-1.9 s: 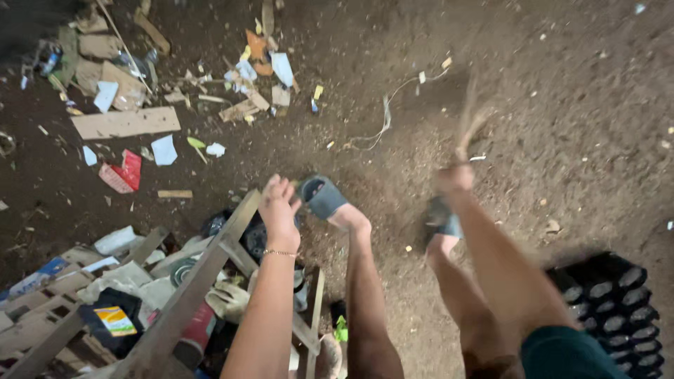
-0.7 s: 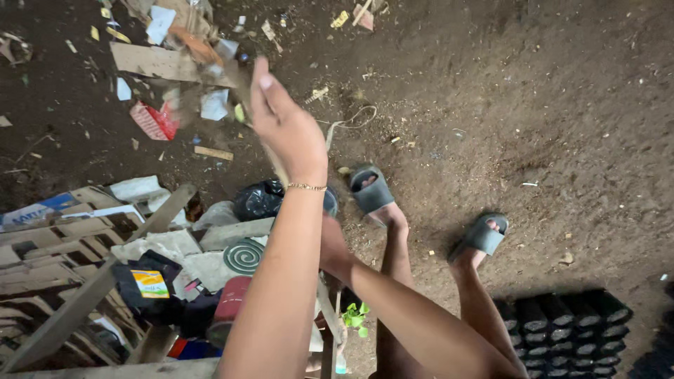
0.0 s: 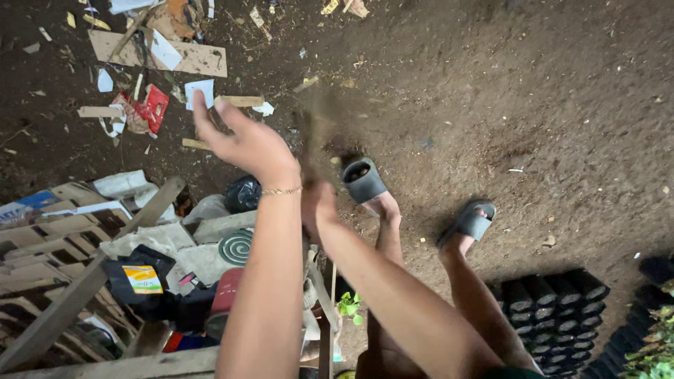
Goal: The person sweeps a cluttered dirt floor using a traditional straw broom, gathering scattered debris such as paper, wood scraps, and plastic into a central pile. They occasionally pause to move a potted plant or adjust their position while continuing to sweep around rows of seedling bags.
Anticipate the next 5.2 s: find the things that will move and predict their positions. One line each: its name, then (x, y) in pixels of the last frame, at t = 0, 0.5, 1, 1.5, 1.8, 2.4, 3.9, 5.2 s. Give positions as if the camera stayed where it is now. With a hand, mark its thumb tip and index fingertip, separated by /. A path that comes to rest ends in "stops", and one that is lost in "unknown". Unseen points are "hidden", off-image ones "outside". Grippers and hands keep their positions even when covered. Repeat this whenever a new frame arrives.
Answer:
straw hand broom: (311, 142) (485, 34) (415, 28) outside outside outside outside outside
left hand: (216, 102)/(195, 88) (287, 70)/(268, 49) (383, 57)/(370, 41) outside outside (318, 39)/(311, 26) (137, 83)/(151, 85) (408, 8)/outside
right hand: (297, 178)/(299, 168) (479, 98)/(492, 92) (423, 91)/(430, 70) outside (405, 46)/outside (466, 15)/outside (392, 11)/outside outside

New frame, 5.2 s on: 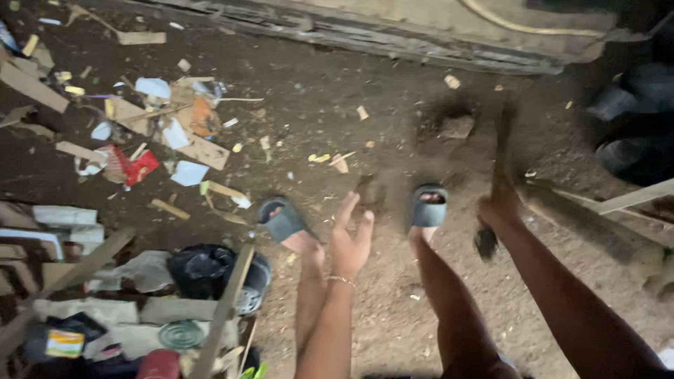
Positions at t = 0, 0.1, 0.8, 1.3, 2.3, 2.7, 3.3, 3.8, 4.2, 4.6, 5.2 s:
straw hand broom: (503, 163) (473, 129) (344, 139) (153, 76) (242, 99) (355, 121) (153, 23) (315, 126) (230, 141) (254, 236) (330, 267)
left hand: (369, 215)/(357, 196) (375, 198)/(361, 180) (322, 217)/(320, 207) (225, 223)/(232, 180) (316, 248)/(313, 232) (286, 207)/(285, 188) (307, 207)/(308, 185) (330, 223)/(326, 200) (324, 215)/(321, 191) (310, 259)/(309, 234) (353, 297)/(355, 284)
right hand: (481, 197)/(495, 163) (448, 152)/(455, 116) (334, 151)/(332, 147) (197, 93)/(191, 79) (250, 68)/(249, 65) (357, 70)/(355, 82) outside (310, 97)/(312, 95) (263, 111)/(247, 112) (269, 228)/(272, 222) (359, 263)/(347, 253)

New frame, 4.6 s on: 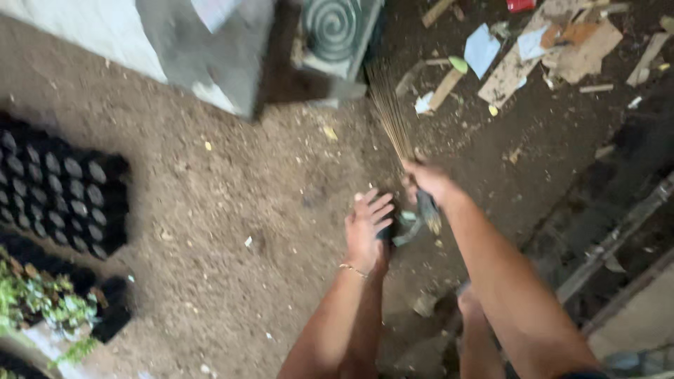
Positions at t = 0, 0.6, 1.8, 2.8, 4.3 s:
straw hand broom: (397, 132) (333, 204) (639, 92) (464, 160) (626, 45)
left hand: (358, 195)/(376, 189) (289, 218)/(297, 215) (406, 186)/(415, 182) (365, 165)/(381, 162) (439, 125)/(443, 115)
right hand: (407, 158)/(409, 159) (344, 246)/(350, 228) (622, 158)/(618, 135) (512, 232)/(503, 203) (590, 100)/(613, 81)

